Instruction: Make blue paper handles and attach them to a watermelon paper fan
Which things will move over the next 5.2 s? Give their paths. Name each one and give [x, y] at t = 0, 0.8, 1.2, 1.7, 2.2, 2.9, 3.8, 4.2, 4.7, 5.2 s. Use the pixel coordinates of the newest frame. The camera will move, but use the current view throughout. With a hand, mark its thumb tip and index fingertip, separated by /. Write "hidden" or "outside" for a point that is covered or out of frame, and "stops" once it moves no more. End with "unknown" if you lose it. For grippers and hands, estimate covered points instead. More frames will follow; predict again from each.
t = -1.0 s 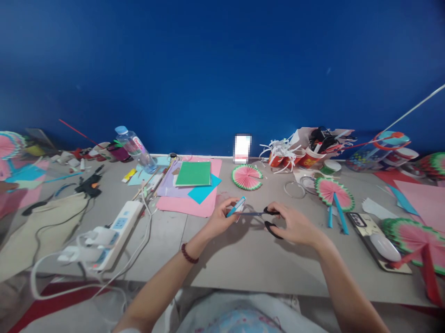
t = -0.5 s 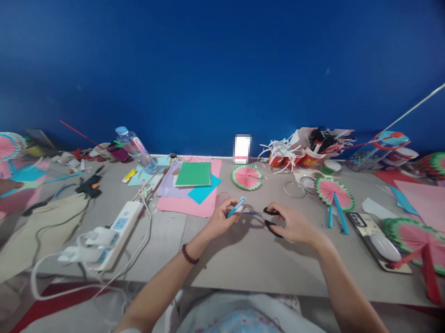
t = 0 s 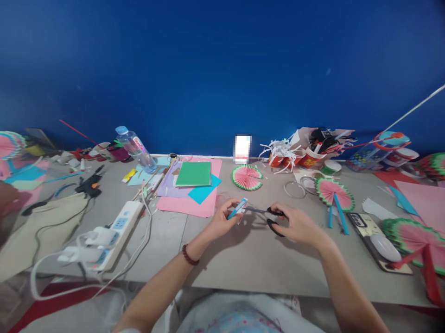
blue paper handle: [237, 209] [237, 210] [238, 211] [238, 210] [238, 211] [238, 211] [225, 201] [223, 199] [225, 201] [227, 201]
left hand: [243, 214]/[243, 204] [244, 214]/[244, 205] [244, 215]/[244, 206] [244, 215]/[244, 206] [244, 216]/[244, 206] [244, 216]/[244, 205] [239, 210]/[235, 190] [236, 207]/[235, 191] [239, 211]/[239, 192] [240, 213]/[240, 193]
right hand: [272, 224]/[271, 215] [268, 221]/[270, 220] [267, 220]/[270, 220] [267, 220]/[270, 221] [267, 220]/[269, 220] [267, 220]/[270, 221] [273, 217]/[279, 221] [272, 216]/[273, 215] [243, 193]/[242, 194] [240, 193]/[242, 196]

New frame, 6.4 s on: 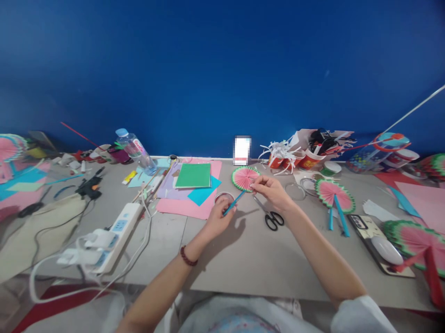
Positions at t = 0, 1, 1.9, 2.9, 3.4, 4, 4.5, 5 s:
blue paper handle: [234, 203] [235, 201] [233, 197] [240, 192] [239, 194] [234, 198] [232, 198] [228, 197]
left hand: [236, 208]/[239, 206] [227, 197]/[231, 197] [223, 197]/[230, 194] [228, 199]/[235, 199] [228, 200]/[237, 200] [233, 202]/[238, 202] [228, 199]/[234, 201] [225, 197]/[226, 199]
right hand: [251, 185]/[256, 187] [239, 196]/[240, 200] [237, 196]/[237, 198] [235, 199]/[234, 200] [236, 198]/[235, 201] [235, 200]/[234, 202] [241, 193]/[240, 188] [237, 195]/[237, 194]

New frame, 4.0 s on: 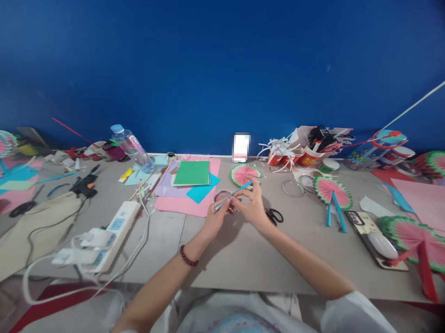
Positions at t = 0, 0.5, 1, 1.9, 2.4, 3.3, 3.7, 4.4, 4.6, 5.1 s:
blue paper handle: [234, 195] [231, 196] [227, 195] [229, 203] [234, 207] [236, 219] [237, 218] [241, 210] stops
left hand: [232, 199]/[238, 199] [227, 196]/[233, 199] [224, 195]/[226, 196] [230, 197]/[227, 207] [238, 203]/[239, 203] [244, 211]/[244, 205] [246, 213]/[247, 205] [243, 216]/[247, 209] stops
right hand: [234, 197]/[234, 200] [241, 191]/[240, 185] [237, 192]/[236, 191] [236, 213]/[234, 220] [241, 211]/[238, 221] [249, 206]/[247, 205] [250, 206]/[245, 205] [249, 210]/[243, 208] stops

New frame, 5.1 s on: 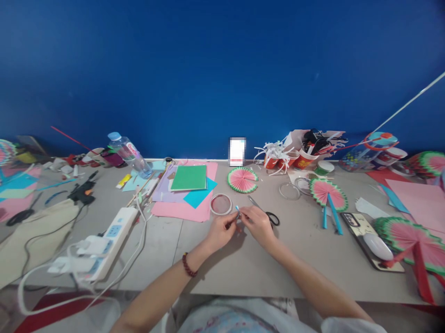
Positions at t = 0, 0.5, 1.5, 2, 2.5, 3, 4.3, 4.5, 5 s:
blue paper handle: [236, 216] [236, 219] [231, 220] [229, 221] [229, 218] [233, 218] [236, 213] [237, 215] [230, 217]
left hand: [238, 221]/[244, 214] [242, 219]/[244, 211] [237, 213]/[239, 216] [236, 211]/[237, 214] [235, 212]/[236, 213] [239, 216]/[241, 212] [239, 218]/[242, 213] [240, 218]/[241, 213] [236, 212]/[234, 214]
right hand: [244, 214]/[237, 213] [246, 211]/[242, 211] [282, 153]/[280, 153] [282, 152]/[279, 148] [239, 213]/[234, 213] [241, 213]/[236, 210] [243, 215]/[236, 214] [248, 207]/[245, 208] [281, 160]/[279, 159]

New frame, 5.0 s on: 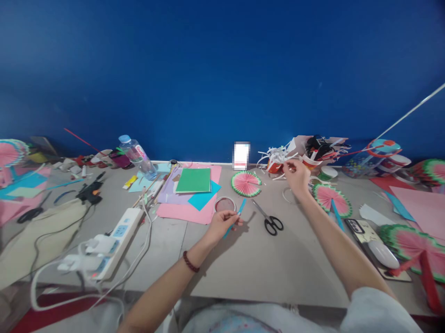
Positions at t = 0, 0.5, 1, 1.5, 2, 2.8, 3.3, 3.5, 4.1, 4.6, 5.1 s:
right hand: [286, 165]/[283, 164] [282, 160]/[280, 160] [250, 202]/[246, 201] [241, 216]/[235, 214] [242, 215]/[237, 216] [242, 213]/[238, 214] [241, 215]/[237, 213] [244, 212]/[239, 212] [242, 215]/[238, 216] [245, 212]/[242, 213] [242, 215]/[236, 213]

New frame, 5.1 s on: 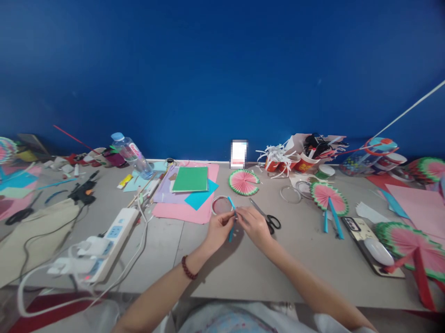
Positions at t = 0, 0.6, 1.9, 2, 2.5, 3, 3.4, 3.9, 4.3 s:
right hand: [239, 215]/[233, 212] [241, 213]/[233, 212] [241, 215]/[235, 213] [241, 215]/[236, 214] [247, 208]/[245, 209] [283, 164]/[281, 164] [284, 157]/[281, 157] [283, 155]/[280, 154] [255, 187]/[253, 187]

